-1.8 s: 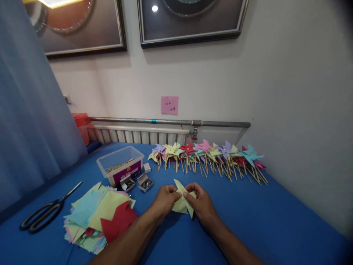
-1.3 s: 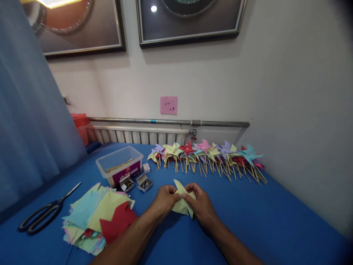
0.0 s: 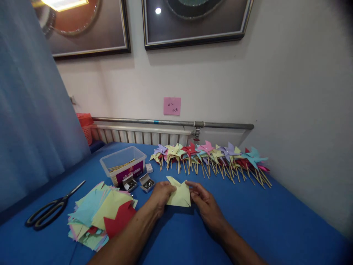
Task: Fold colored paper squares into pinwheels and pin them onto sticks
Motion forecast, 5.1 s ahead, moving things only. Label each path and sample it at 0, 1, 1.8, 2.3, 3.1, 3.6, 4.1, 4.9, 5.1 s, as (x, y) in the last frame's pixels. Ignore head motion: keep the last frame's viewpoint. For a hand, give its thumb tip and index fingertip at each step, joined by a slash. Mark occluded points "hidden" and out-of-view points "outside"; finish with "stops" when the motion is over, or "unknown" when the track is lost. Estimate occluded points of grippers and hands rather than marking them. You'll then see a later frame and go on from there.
left hand: (177, 189)/(172, 189) (182, 193)/(176, 194) (184, 194)/(178, 196) (184, 194)/(178, 195) (185, 194)/(181, 197) (185, 195)/(180, 196) (185, 195)/(180, 197) (180, 189)/(176, 191) (177, 185)/(171, 187)
right hand: (190, 191)/(184, 183) (186, 194)/(183, 198) (187, 193)/(190, 200) (186, 194)/(189, 200) (187, 195)/(189, 199) (188, 196)/(190, 196) (186, 196)/(188, 197) (188, 196)/(185, 183) (186, 205)/(180, 188)

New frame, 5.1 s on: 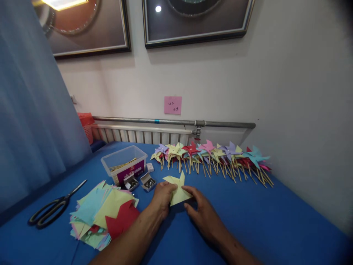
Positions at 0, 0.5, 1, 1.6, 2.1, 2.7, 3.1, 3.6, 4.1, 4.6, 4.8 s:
yellow paper pinwheel: (179, 190) (179, 189) (182, 187) (183, 189) (183, 189) (184, 189) (184, 189) (185, 189) (185, 190) (187, 193) (188, 194)
left hand: (178, 185)/(172, 187) (181, 187)/(177, 187) (183, 189)/(181, 189) (184, 190)/(182, 190) (184, 190)/(181, 191) (185, 191)/(183, 190) (184, 192)/(184, 191) (185, 192)/(182, 192) (187, 192)/(183, 193) (189, 193)/(187, 193) (190, 193)/(188, 194)
right hand: (187, 204)/(181, 187) (185, 200)/(180, 198) (187, 191)/(186, 197) (186, 195)/(189, 201) (187, 194)/(188, 201) (187, 194)/(189, 200) (186, 195)/(190, 202) (187, 194)/(191, 202) (186, 195)/(192, 203) (186, 191)/(185, 191) (186, 192)/(185, 191)

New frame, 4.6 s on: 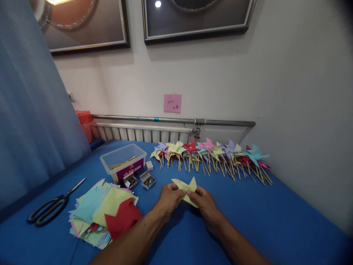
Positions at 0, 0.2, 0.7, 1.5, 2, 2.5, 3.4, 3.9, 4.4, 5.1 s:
left hand: (189, 191)/(187, 191) (189, 191)/(187, 192) (187, 191)/(183, 192) (184, 187)/(182, 188) (183, 188)/(183, 188) (185, 188)/(181, 190) (184, 187)/(179, 190) (188, 191)/(184, 192) (187, 192)/(183, 193) (172, 177)/(173, 181)
right hand: (186, 189)/(184, 189) (186, 190)/(185, 189) (188, 188)/(185, 188) (186, 190)/(188, 187) (183, 192)/(185, 198) (184, 193)/(189, 201) (184, 193)/(188, 196) (185, 190)/(184, 186) (186, 190)/(182, 188) (189, 189)/(185, 186)

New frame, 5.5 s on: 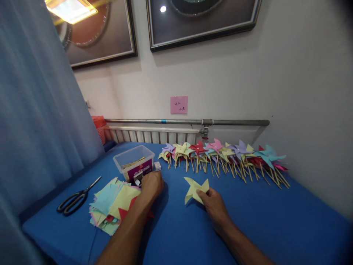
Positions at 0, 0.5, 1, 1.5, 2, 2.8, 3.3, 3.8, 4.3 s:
left hand: (160, 178)/(159, 180) (157, 180)/(157, 181) (155, 178)/(155, 181) (155, 179)/(155, 180) (156, 182)/(156, 183) (154, 177)/(155, 177) (156, 175)/(157, 176) (179, 192)/(181, 196) (182, 188)/(184, 189)

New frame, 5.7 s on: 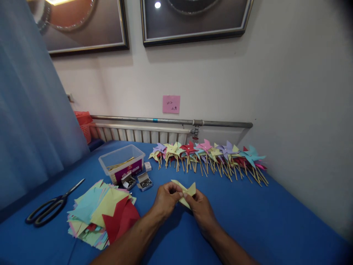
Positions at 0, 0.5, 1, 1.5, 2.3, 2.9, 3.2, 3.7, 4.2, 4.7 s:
left hand: (185, 193)/(181, 193) (184, 193)/(182, 194) (183, 194)/(181, 193) (183, 195)/(181, 194) (183, 195)/(181, 194) (184, 194)/(180, 193) (183, 194)/(179, 192) (183, 189)/(177, 186) (185, 195)/(179, 194) (185, 195)/(180, 195)

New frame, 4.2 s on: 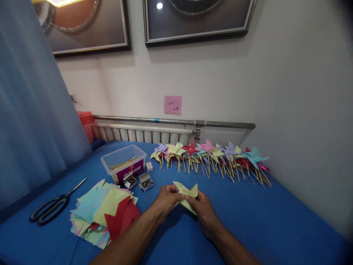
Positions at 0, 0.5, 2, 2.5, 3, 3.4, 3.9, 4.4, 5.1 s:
wooden stick: hidden hidden hidden hidden hidden (167, 176) (175, 189) (178, 195) (178, 195)
left hand: (187, 195)/(181, 195) (187, 195)/(182, 195) (148, 161)/(149, 163) (126, 166)/(124, 168) unknown
right hand: (184, 194)/(182, 189) (184, 193)/(183, 193) (184, 194)/(182, 191) (184, 194)/(182, 191) (184, 193)/(182, 191) (187, 191)/(187, 191) (188, 190)/(190, 189) stops

